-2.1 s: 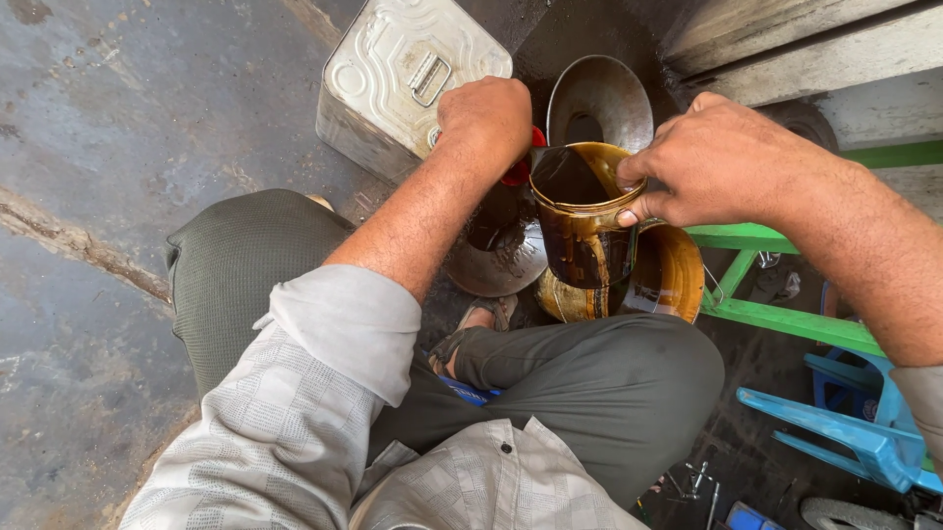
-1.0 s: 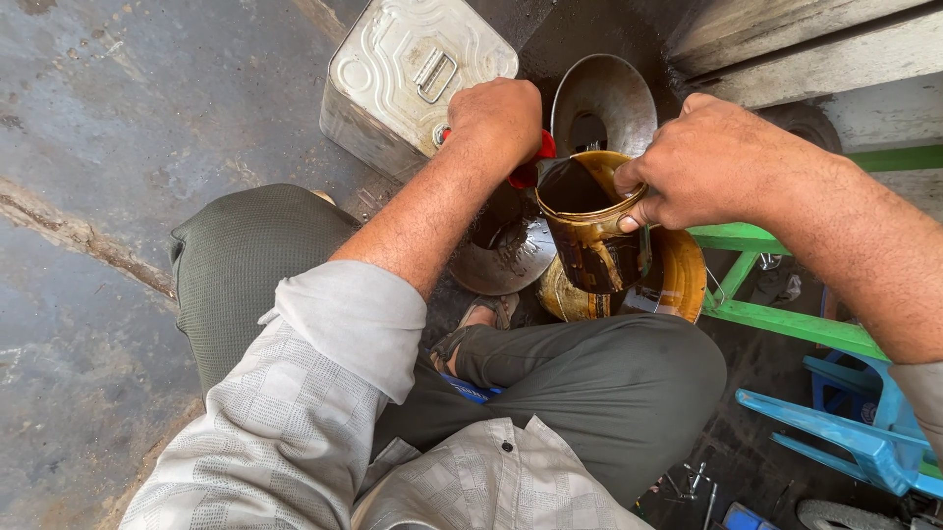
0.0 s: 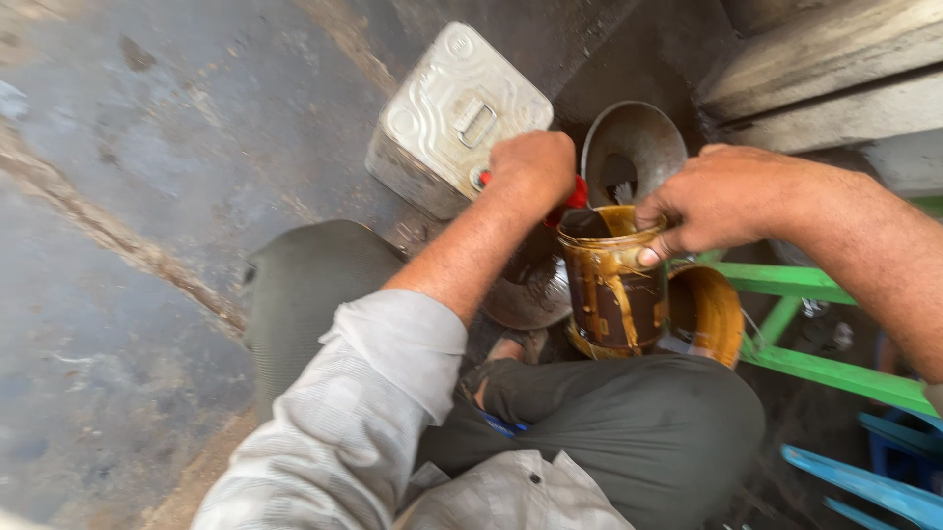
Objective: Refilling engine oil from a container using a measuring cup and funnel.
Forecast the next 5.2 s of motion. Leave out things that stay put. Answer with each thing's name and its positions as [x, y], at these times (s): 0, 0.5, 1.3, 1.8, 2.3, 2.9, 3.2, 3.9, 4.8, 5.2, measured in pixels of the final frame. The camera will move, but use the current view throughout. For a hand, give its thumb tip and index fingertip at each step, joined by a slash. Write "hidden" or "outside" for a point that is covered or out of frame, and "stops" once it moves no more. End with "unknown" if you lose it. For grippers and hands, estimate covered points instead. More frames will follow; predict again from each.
oil-stained metal measuring cup: [614, 277] [621, 263] [636, 257] [633, 255] [637, 246] [642, 235] [682, 240] [703, 345] [677, 335] [712, 343]
red funnel: [570, 199] [576, 197] [599, 187] [598, 186] [587, 183] [581, 178] [579, 194] [566, 199] stops
left hand: [561, 177]/[555, 177] [567, 178]/[563, 180] [592, 183]/[580, 176] [580, 183]/[571, 175] [567, 186]/[562, 178] [570, 189]/[554, 179] [560, 184]/[546, 169] [570, 169]/[542, 158] stops
right hand: [647, 268]/[651, 241] [643, 252]/[651, 234] [666, 248]/[656, 209] [656, 240]/[648, 198] [643, 220]/[644, 185] [644, 219]/[640, 179] [712, 297]/[728, 274] [697, 369]/[713, 361] [669, 358]/[686, 349] [700, 371]/[723, 372]

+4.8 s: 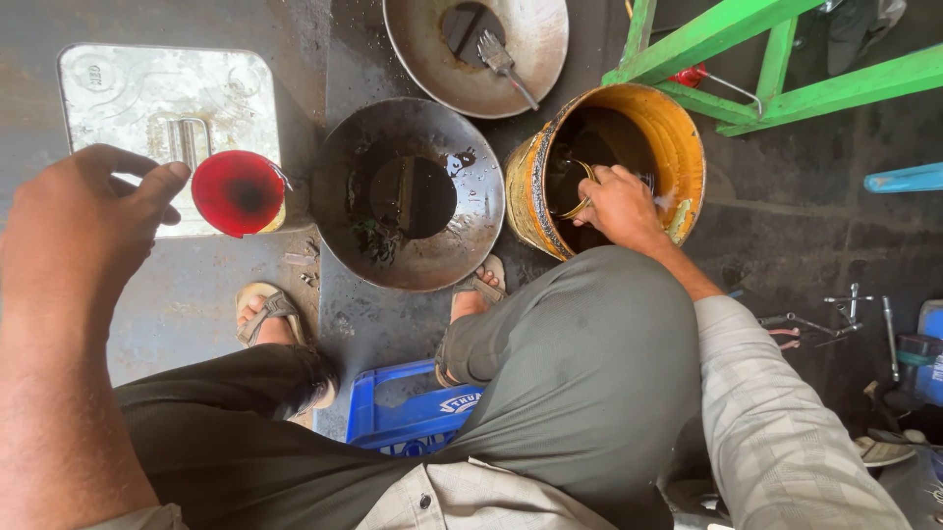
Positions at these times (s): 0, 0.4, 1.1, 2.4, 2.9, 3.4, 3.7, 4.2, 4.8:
oil-stained metal measuring cup: [572, 191] [603, 182] [475, 146] [270, 241] [288, 242] [304, 237] [304, 235] [290, 241] [269, 245]
red funnel: [237, 193] [237, 193] [235, 184] [243, 175] stops
left hand: [176, 168]/[153, 182] [168, 176]/[151, 184] [171, 180]/[156, 182] [170, 180]/[175, 166] [161, 177]/[166, 162] [161, 181]/[166, 168] [166, 177]/[167, 165] stops
right hand: [576, 222]/[588, 200] [605, 222]/[632, 206] [527, 196]/[562, 169] [311, 270]/[313, 188] [322, 270]/[320, 173] [328, 251]/[322, 161] [330, 251]/[315, 155] [315, 262]/[298, 160] [294, 266]/[272, 169]

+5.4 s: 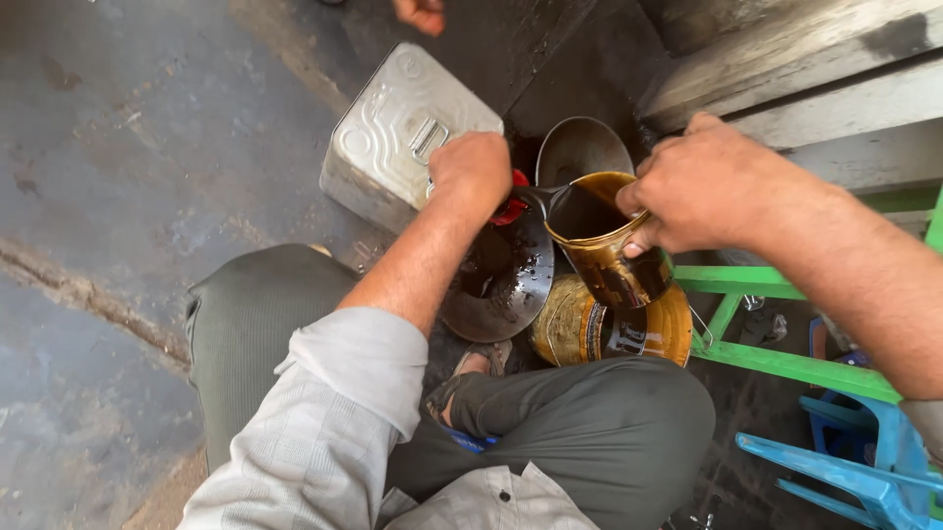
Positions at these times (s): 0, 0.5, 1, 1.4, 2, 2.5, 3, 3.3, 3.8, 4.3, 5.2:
oil-stained metal measuring cup: [607, 238] [612, 238] [613, 239] [613, 242] [590, 238] [563, 236] [554, 221] [560, 205] [722, 313] [647, 323] [634, 308]
red funnel: [511, 199] [516, 195] [514, 195] [514, 198] [517, 191] [520, 181] [437, 190] [511, 176] [516, 194] [507, 188] [507, 188]
left hand: [489, 167]/[490, 164] [489, 166]/[487, 161] [487, 173]/[486, 169] [490, 173]/[488, 166] [501, 177]/[496, 175] [496, 180]/[493, 174] [495, 173]/[489, 170] [495, 176]/[485, 170] [501, 184]/[461, 170] [429, 180]/[398, 154] [426, 164]/[390, 153]
right hand: [634, 260]/[632, 209] [631, 264]/[638, 214] [627, 261]/[635, 212] [620, 258]/[640, 216] [586, 255]/[609, 208] [559, 241]/[577, 200] [544, 220]/[539, 179] [561, 239]/[566, 194] [707, 343]/[731, 346] [647, 348]/[651, 335] [639, 330]/[642, 322]

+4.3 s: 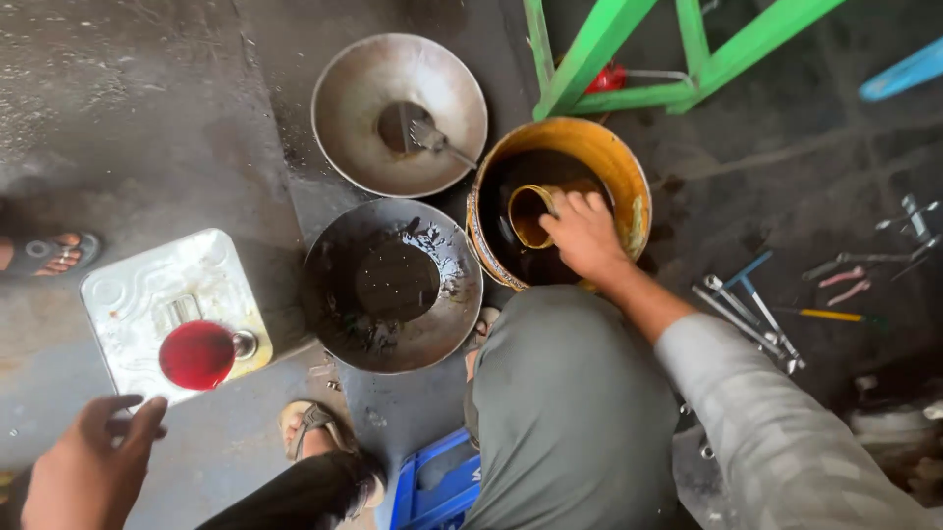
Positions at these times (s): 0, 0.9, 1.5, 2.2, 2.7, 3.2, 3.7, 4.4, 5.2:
oil-stained metal measuring cup: [533, 216] [515, 210] [539, 212] [325, 323] [313, 346] [341, 320] [347, 313] [362, 305] [379, 274]
long oily metal tool: hidden hidden hidden hidden hidden hidden [332, 277] [294, 268] [340, 188]
left hand: [158, 408]/[127, 410] [124, 417]/[108, 430] [130, 408]/[107, 406] [274, 425]/[273, 422] [288, 351]/[275, 351] [310, 316]/[300, 320] [282, 317]/[270, 314] [195, 326]/[204, 324] [313, 123]/[305, 113]
right hand: [559, 238]/[549, 223] [541, 223]/[536, 213] [560, 251]/[580, 228] [377, 360]/[382, 334] [367, 372]/[361, 358] [384, 354]/[390, 335] [389, 346]/[395, 326] [398, 338]/[406, 315] [415, 305]/[415, 286]

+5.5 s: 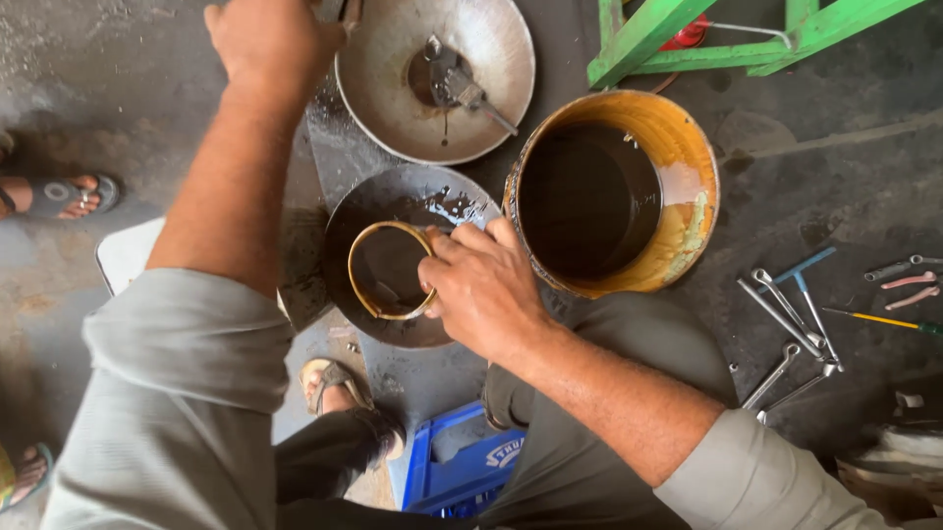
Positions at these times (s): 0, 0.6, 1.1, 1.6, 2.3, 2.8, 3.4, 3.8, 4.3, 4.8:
oil-stained metal measuring cup: [392, 271] [359, 296] [293, 326] [293, 343] [324, 309] [296, 330] [204, 356] [199, 355] [186, 347] [178, 343]
long oily metal tool: [352, 15] hidden hidden [303, 31] stops
left hand: [327, 29]/[306, 11] [279, 411]/[262, 394] [266, 373]/[297, 364] [277, 370]/[297, 375] [297, 340]/[305, 336] [252, 359]/[266, 357] [193, 364]/[183, 363] [187, 368]/[187, 365] stops
right hand: [430, 310]/[433, 286] [401, 340]/[403, 314] [345, 371]/[355, 351] [344, 393]/[345, 374] [378, 357]/[383, 326] [345, 369]/[371, 346] [265, 395]/[272, 390] [263, 388]/[269, 396] [259, 384]/[260, 391] [255, 380]/[250, 392]

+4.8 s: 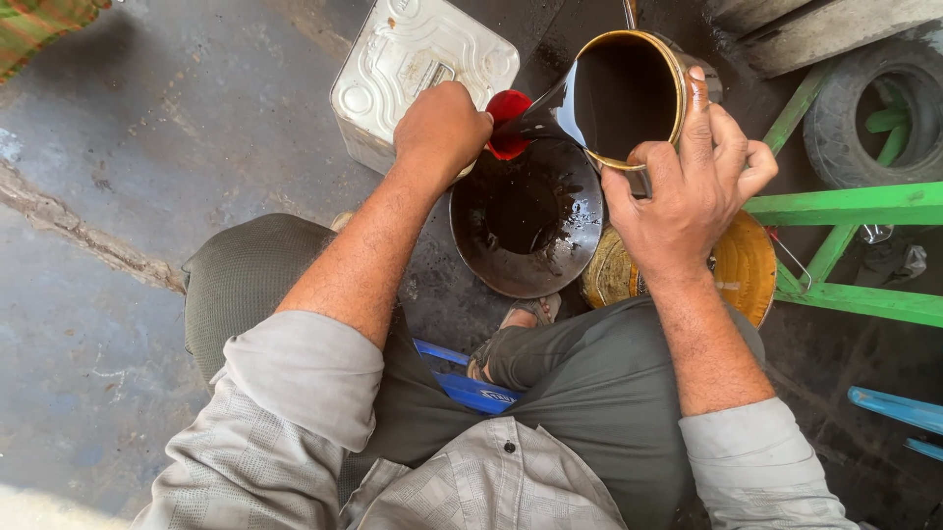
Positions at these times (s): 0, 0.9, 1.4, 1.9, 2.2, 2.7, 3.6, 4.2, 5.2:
oil-stained metal measuring cup: [637, 100] [648, 91] [648, 87] [652, 87] [650, 84] [637, 86] [617, 85] [600, 86] [563, 99]
left hand: [484, 120]/[463, 121] [484, 128]/[465, 129] [484, 128]/[465, 131] [485, 128]/[463, 132] [488, 130]/[463, 136] stops
right hand: [617, 168]/[639, 170] [632, 164]/[648, 168] [625, 166]/[644, 165] [633, 166]/[647, 170] [637, 160]/[650, 166] [644, 153]/[653, 156] [632, 150]/[644, 146] [638, 132]/[643, 156] [576, 155]/[594, 155]

